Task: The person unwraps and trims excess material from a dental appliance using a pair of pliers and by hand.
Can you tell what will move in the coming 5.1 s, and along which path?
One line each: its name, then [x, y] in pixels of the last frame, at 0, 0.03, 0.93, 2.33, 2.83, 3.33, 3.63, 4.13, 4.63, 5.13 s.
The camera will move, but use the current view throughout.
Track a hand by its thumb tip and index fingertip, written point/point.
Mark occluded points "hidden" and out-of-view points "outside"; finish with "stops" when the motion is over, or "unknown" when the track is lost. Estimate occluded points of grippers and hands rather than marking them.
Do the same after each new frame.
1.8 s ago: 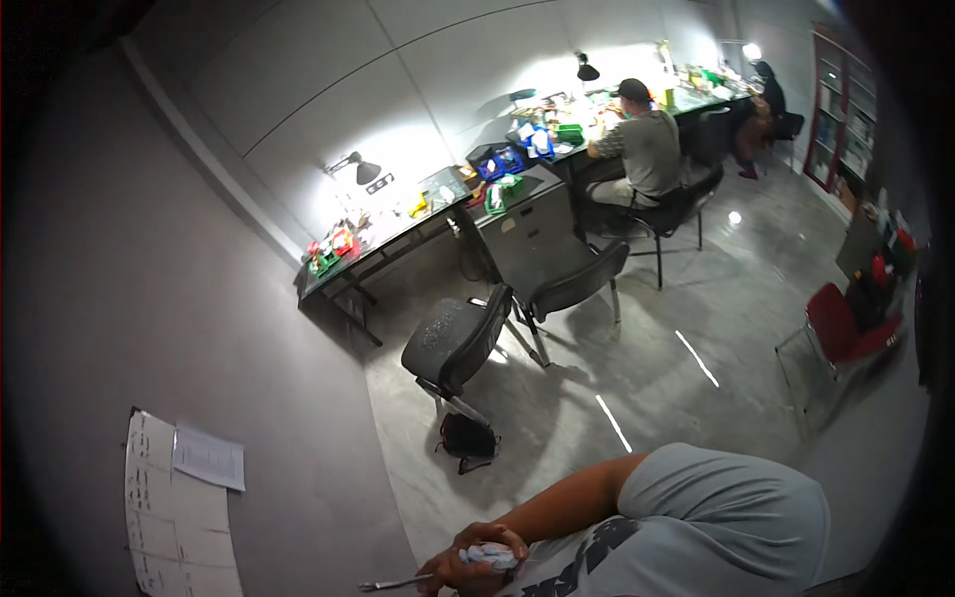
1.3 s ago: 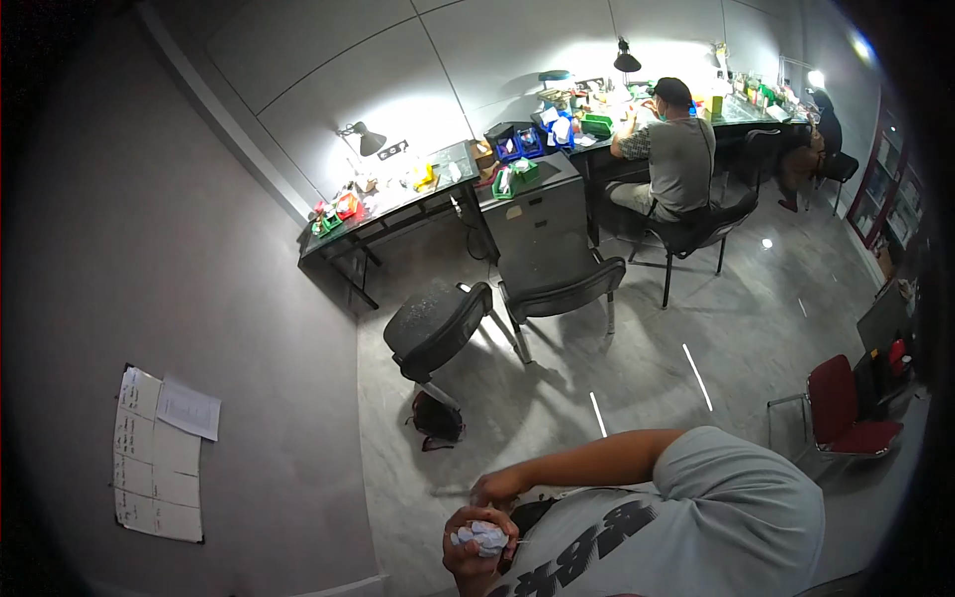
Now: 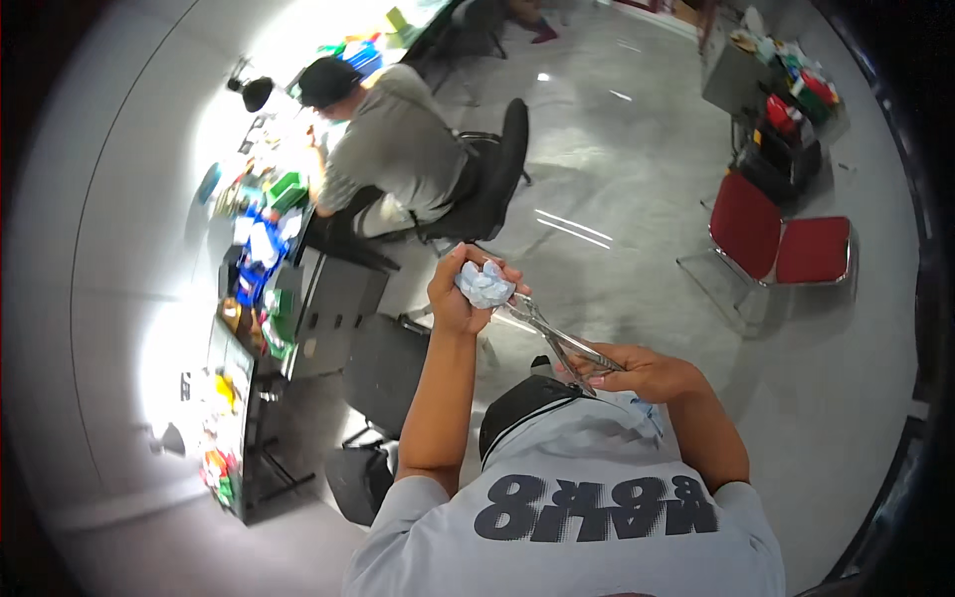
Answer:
crumpled white paper bundle with dental appliance: [483, 284] [495, 269] [644, 94] [798, 50] [824, 70] [832, 76] [835, 72] [840, 66] [839, 77] [840, 82]
long steel pliers: [555, 334] [562, 323] [682, 123] [795, 77] [814, 90] [822, 91] [823, 92] [830, 98] stops
left hand: [458, 244]/[496, 259] [467, 226]/[503, 244] [649, 76]/[648, 86] [803, 41]/[801, 50] [828, 60]/[831, 71] [836, 65]/[840, 79] [838, 59]/[841, 72] unknown
right hand: [595, 381]/[566, 349] [597, 366]/[569, 337] [710, 129]/[679, 131] [789, 76]/[786, 76] [801, 83]/[802, 87] [806, 84]/[811, 91] [815, 93]/[813, 92] [822, 99]/[824, 97] stops

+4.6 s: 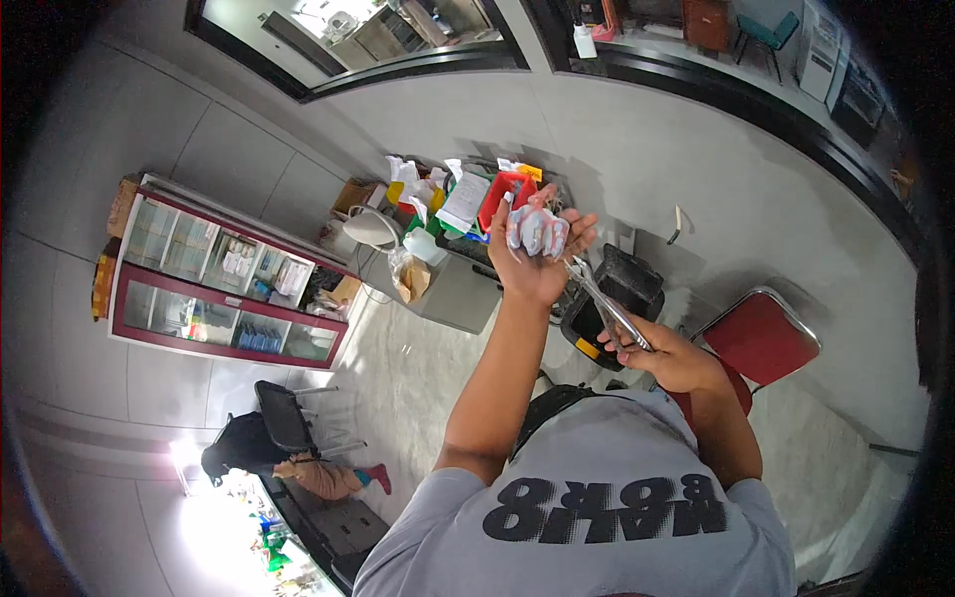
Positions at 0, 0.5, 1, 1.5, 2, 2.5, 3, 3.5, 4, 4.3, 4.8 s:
crumpled white paper bundle with dental appliance: [539, 231] [550, 233] [545, 247] [538, 252] [535, 257] [551, 257] [584, 261] [595, 294] [584, 307] [566, 296] [547, 278]
long steel pliers: [606, 303] [601, 299] [591, 299] [585, 301] [594, 316] [601, 311] [622, 314] [641, 259] [601, 256] [622, 261] [583, 329]
left hand: [497, 199]/[546, 190] [512, 209]/[562, 216] [519, 229]/[553, 229] [510, 235]/[547, 232] [507, 239]/[546, 235] [527, 238]/[563, 240] [575, 240]/[609, 244] [591, 275]/[622, 281] [547, 267]/[599, 271] [520, 270]/[563, 256] [506, 256]/[540, 248]
right hand: [624, 357]/[600, 307] [619, 348]/[599, 304] [613, 333]/[587, 304] [607, 332]/[582, 306] [611, 336]/[588, 338] [601, 361]/[608, 354] [621, 352]/[639, 360] [629, 309]/[638, 287] [607, 291]/[599, 293] [629, 293]/[618, 295] [619, 345]/[573, 329]

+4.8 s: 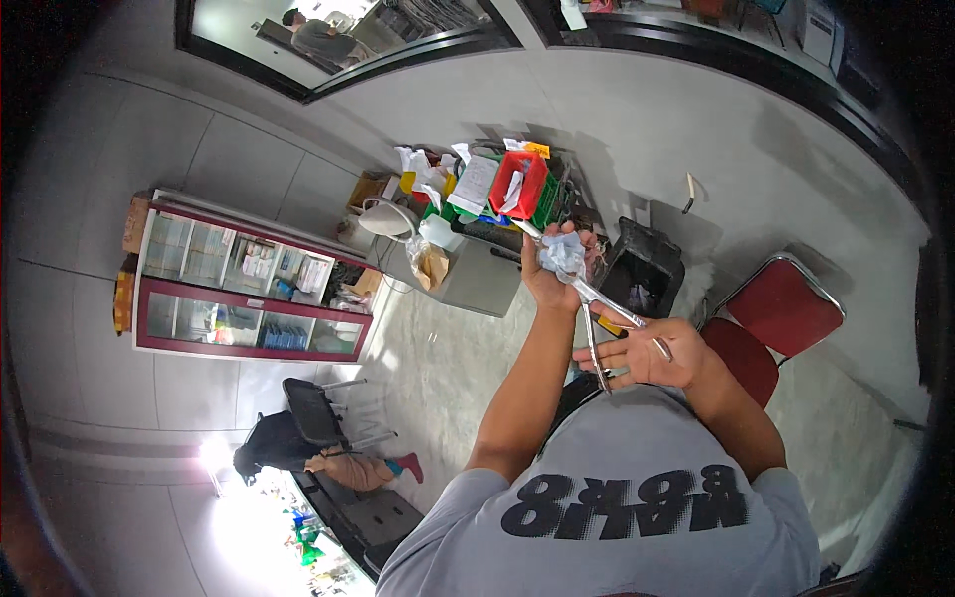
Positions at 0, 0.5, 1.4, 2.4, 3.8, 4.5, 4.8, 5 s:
crumpled white paper bundle with dental appliance: [561, 254] [566, 259] [591, 270] [566, 257] [568, 272] stops
long steel pliers: [598, 303] [598, 298] [654, 277] [610, 294] [618, 308] stops
left hand: [518, 234]/[551, 224] [533, 235]/[555, 235] [584, 237]/[599, 250] [533, 250]/[571, 232] [574, 281]/[582, 244] [601, 291]/[586, 252] [606, 286]/[583, 243] [604, 276]/[583, 239]
right hand: [636, 318]/[589, 304] [635, 318]/[582, 325] [654, 313]/[640, 295] [652, 334]/[613, 310] [643, 366]/[618, 356] [649, 364]/[627, 358] [640, 369]/[625, 360] [639, 371]/[624, 361]

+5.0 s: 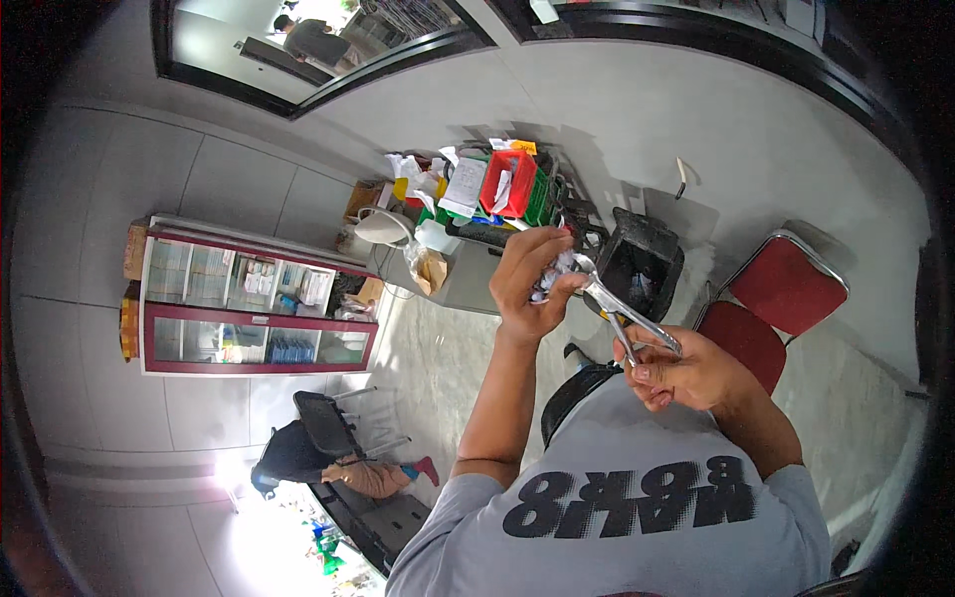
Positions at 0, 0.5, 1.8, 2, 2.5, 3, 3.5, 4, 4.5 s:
crumpled white paper bundle with dental appliance: [554, 275] [550, 272] [570, 269] [590, 283] [605, 317] [605, 327] [601, 296] [553, 265] [530, 254]
long steel pliers: [610, 301] [609, 302] [664, 235] [661, 202] [686, 223] [681, 228] [670, 199] [672, 238] [650, 276]
left hand: [592, 273]/[567, 237] [583, 277]/[566, 244] [548, 243]/[562, 243] [569, 260]/[580, 260] [584, 312]/[605, 292] [587, 320]/[597, 310] [595, 303]/[605, 269] [509, 258]/[543, 216] [471, 250]/[527, 207]
right hand: [633, 366]/[618, 357] [644, 355]/[620, 355] [643, 302]/[651, 286] [630, 285]/[638, 255] [626, 316]/[639, 283] [622, 326]/[641, 290] [626, 286]/[637, 268] [675, 322]/[657, 246] [665, 369]/[640, 284]

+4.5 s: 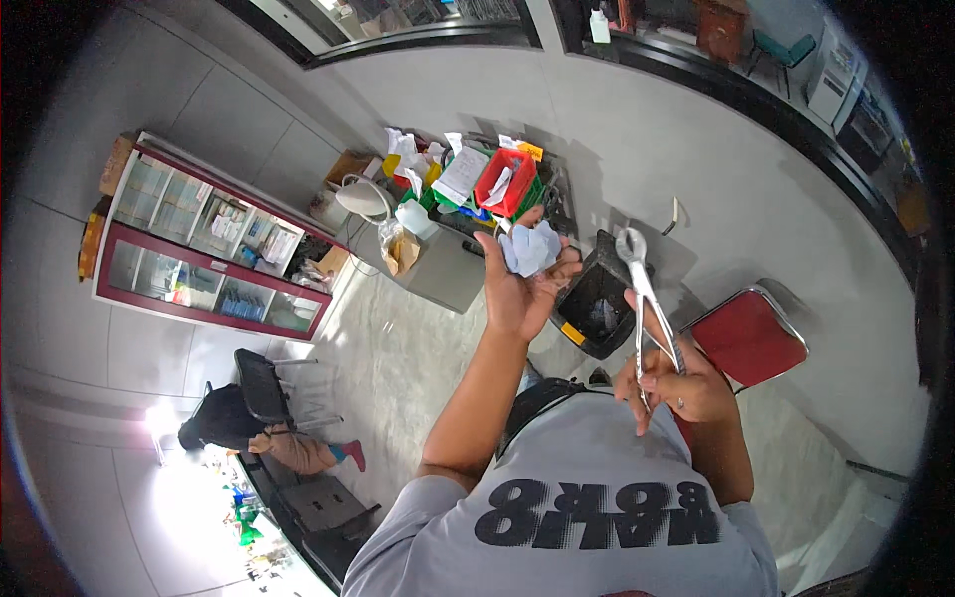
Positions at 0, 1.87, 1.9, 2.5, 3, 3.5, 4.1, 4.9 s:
crumpled white paper bundle with dental appliance: [530, 248] [554, 270] [546, 262] [546, 280] [540, 252] [542, 245] [545, 254] [539, 252]
long steel pliers: [645, 293] [579, 321] [580, 318] [576, 323] [618, 292] [580, 307] [574, 311] [567, 307]
left hand: [473, 229]/[537, 203] [546, 237]/[558, 233] [557, 243]/[562, 237] [550, 255]/[550, 258] [521, 232]/[540, 226] [506, 220]/[541, 204] [531, 233]/[546, 223] [523, 231]/[535, 222]
right hand: [646, 380]/[631, 299] [600, 356]/[582, 323] [600, 354]/[581, 324] [578, 347]/[584, 350] [624, 348]/[606, 303] [604, 354]/[579, 312] [602, 350]/[571, 318] [586, 361]/[562, 343]

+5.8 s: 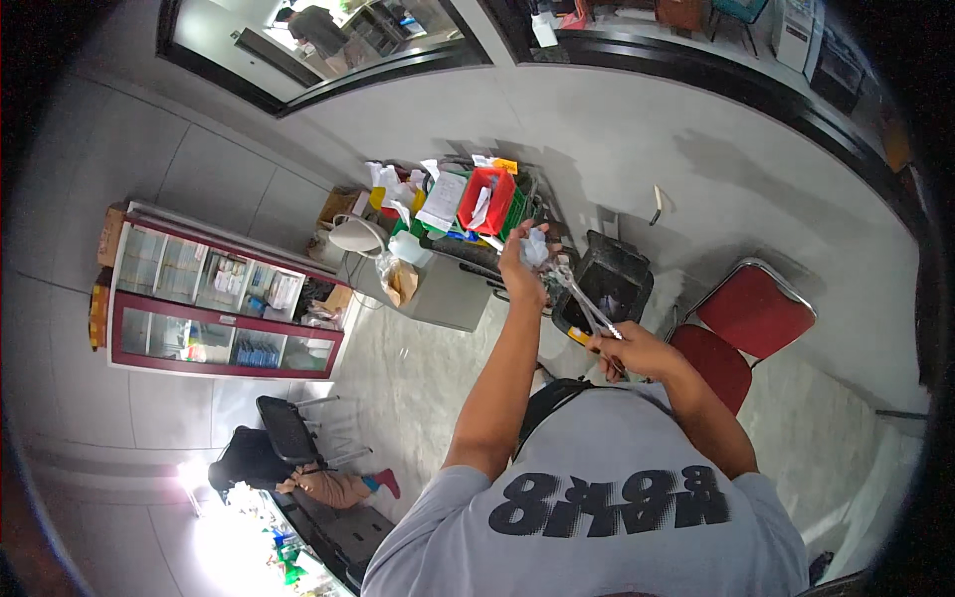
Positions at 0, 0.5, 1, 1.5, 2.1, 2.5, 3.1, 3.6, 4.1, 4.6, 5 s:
crumpled white paper bundle with dental appliance: [534, 246] [549, 263] [544, 274] [561, 270] [567, 250] [576, 236] [593, 241] [595, 223] [581, 236] [568, 243] [570, 241]
long steel pliers: [583, 301] [579, 314] [585, 323] [593, 323] [586, 310] [576, 292] [588, 291] [599, 285] [574, 288] [562, 297] [562, 295]
left hand: [513, 228]/[530, 218] [539, 245]/[554, 233] [577, 284]/[559, 248] [577, 274]/[563, 242] [581, 253]/[581, 226] [586, 243]/[591, 220] [604, 249]/[613, 225] [589, 194]/[610, 207] [572, 198]/[604, 217] [588, 264]/[594, 232] [585, 255]/[594, 230]
right hand: [590, 345]/[591, 349] [597, 349]/[582, 319] [619, 334]/[579, 320] [617, 344]/[581, 322] [600, 330]/[569, 325] [577, 324]/[566, 307] [569, 306]/[572, 325] [582, 315]/[592, 304] [563, 326]/[575, 296] [567, 331]/[564, 294] [567, 325]/[566, 287]

